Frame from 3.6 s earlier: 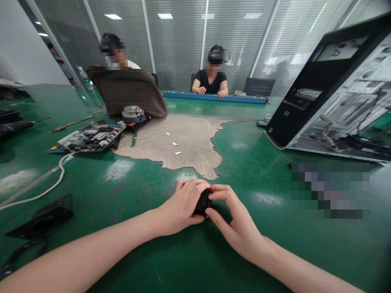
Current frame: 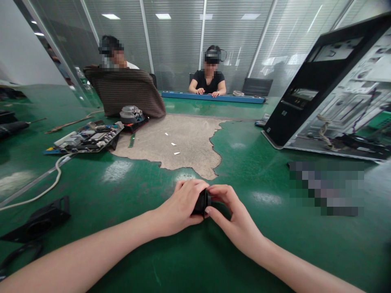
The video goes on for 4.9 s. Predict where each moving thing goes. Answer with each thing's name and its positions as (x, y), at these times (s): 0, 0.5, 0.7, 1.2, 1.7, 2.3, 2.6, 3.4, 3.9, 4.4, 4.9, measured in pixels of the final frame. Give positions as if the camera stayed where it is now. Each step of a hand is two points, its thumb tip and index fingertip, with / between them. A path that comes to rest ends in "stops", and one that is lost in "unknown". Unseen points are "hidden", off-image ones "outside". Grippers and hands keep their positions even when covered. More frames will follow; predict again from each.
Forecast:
right hand: (210, 207)/(210, 194) (210, 208)/(210, 198) (209, 205)/(208, 190) (210, 205)/(209, 194) (212, 211)/(208, 202) (212, 209)/(209, 205) (208, 209)/(206, 191) (204, 207)/(208, 197) (208, 202)/(207, 199) (211, 205)/(207, 201) (209, 213)/(205, 202)

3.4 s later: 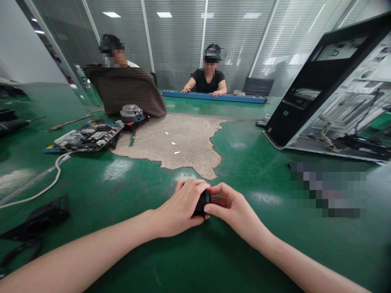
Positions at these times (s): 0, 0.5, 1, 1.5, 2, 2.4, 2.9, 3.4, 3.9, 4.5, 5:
right hand: (205, 207)/(208, 197) (209, 202)/(208, 199) (211, 205)/(207, 201) (210, 213)/(205, 202) (211, 205)/(205, 199) (210, 204)/(207, 197) (211, 206)/(209, 201) (210, 214)/(207, 202) (210, 215)/(206, 202) (210, 211)/(206, 200) (210, 206)/(206, 200)

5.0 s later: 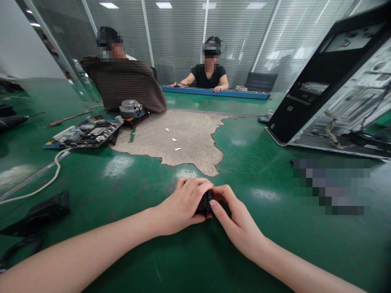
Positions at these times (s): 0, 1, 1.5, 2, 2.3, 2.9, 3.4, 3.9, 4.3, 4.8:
right hand: (212, 203)/(208, 197) (212, 200)/(212, 195) (213, 202)/(211, 196) (211, 209)/(211, 197) (211, 201)/(210, 191) (211, 206)/(211, 189) (213, 208)/(213, 195) (211, 215)/(211, 214) (212, 205)/(210, 195) (211, 204)/(209, 191)

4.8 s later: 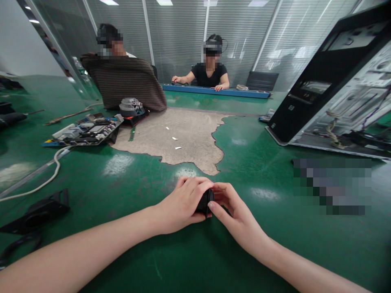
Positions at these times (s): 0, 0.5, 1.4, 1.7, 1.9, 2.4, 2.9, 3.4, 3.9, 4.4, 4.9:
right hand: (211, 203)/(209, 189) (213, 207)/(211, 193) (214, 209)/(213, 200) (210, 209)/(209, 194) (212, 207)/(211, 195) (213, 206)/(212, 195) (212, 210)/(211, 195) (210, 209)/(210, 193) (210, 210)/(209, 194) (211, 208)/(210, 193) (210, 206)/(208, 189)

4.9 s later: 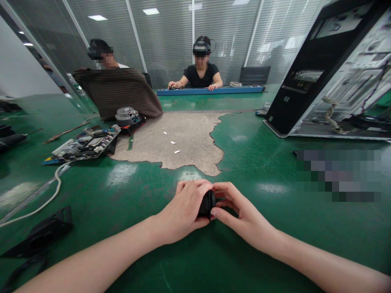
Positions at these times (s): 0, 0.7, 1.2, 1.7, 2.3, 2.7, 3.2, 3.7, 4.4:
right hand: (214, 210)/(210, 192) (215, 212)/(211, 195) (215, 210)/(211, 192) (216, 210)/(211, 192) (215, 208)/(211, 192) (218, 212)/(214, 203) (216, 213)/(214, 201) stops

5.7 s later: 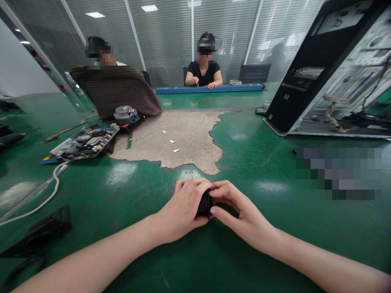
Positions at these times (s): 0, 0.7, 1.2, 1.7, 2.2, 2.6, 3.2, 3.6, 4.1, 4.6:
left hand: (205, 212)/(214, 186) (207, 212)/(215, 187) (206, 212)/(214, 187) (205, 213)/(215, 186) (204, 212)/(214, 186) (209, 212)/(215, 185) (208, 213)/(216, 188) (213, 226)/(218, 188) (216, 232)/(211, 176) (212, 228)/(208, 188)
right hand: (215, 210)/(212, 199) (215, 209)/(211, 194) (214, 210)/(212, 198) (215, 212)/(213, 198) (216, 213)/(209, 195) (222, 212)/(216, 197) (211, 207)/(214, 197) (209, 212)/(217, 201) stops

